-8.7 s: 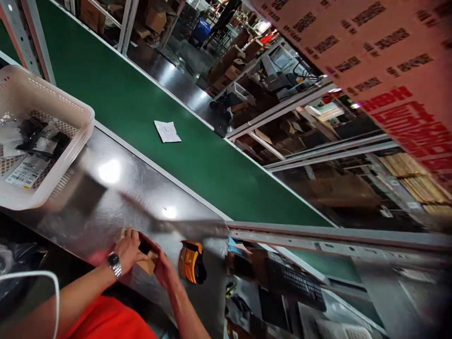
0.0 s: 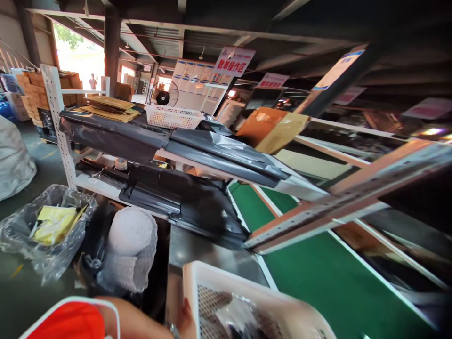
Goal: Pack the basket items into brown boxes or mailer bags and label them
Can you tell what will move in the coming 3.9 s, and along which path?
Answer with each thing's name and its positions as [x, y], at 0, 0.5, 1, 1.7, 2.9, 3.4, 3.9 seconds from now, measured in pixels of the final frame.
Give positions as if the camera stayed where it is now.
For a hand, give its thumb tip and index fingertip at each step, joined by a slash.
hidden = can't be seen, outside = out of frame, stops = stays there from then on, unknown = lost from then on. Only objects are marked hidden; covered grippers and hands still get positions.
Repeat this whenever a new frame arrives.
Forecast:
small black part in clear bag: [239, 315] [239, 315] [239, 315] [239, 315] [240, 329] [243, 321] outside

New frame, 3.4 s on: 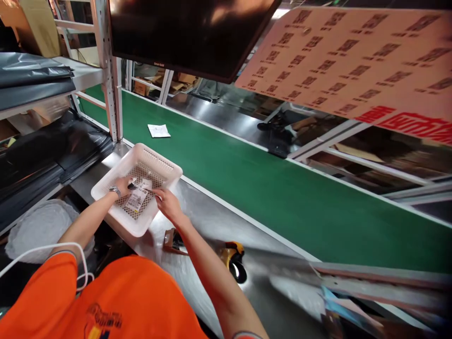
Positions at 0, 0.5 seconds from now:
left hand: [130, 189]/[132, 180] [138, 200]/[131, 187]
right hand: [156, 196]/[150, 192] [151, 180]/[149, 181]

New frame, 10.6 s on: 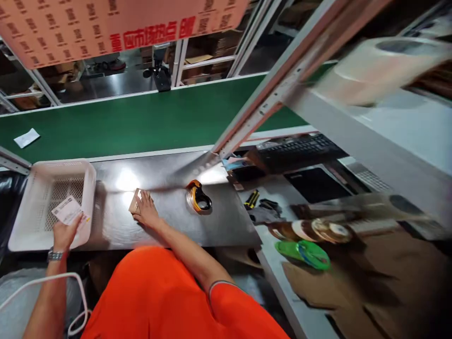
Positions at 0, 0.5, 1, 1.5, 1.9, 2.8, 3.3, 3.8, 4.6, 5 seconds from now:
small brown cardboard box: [140, 202] [152, 206] stops
white shipping label: [69, 212] [131, 210] [141, 211] [141, 215] [161, 216] [227, 246] [223, 268] [164, 238] [153, 205] [155, 206]
left hand: [79, 216]/[78, 216] [138, 212]/[137, 214] [148, 214]/[146, 217] [149, 216]/[147, 217] [166, 223]/[163, 219] [237, 244]/[219, 237] [235, 262]/[230, 266] [154, 225]/[157, 228] [131, 203]/[133, 202] [152, 208]/[156, 202]
right hand: [133, 218]/[135, 197] [165, 219]/[164, 212] [153, 224]/[153, 228] [154, 226]/[153, 229] [168, 223]/[164, 227] unknown

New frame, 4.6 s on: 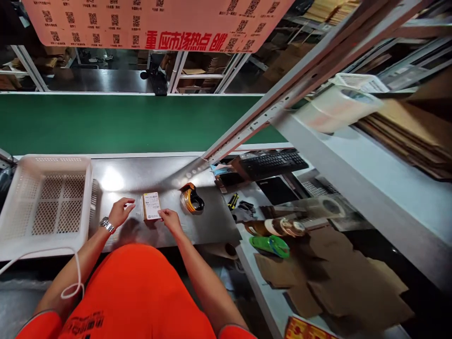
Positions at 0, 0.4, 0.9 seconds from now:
left hand: [134, 204]/[135, 202] [151, 208]/[154, 202] [159, 219]/[156, 197]

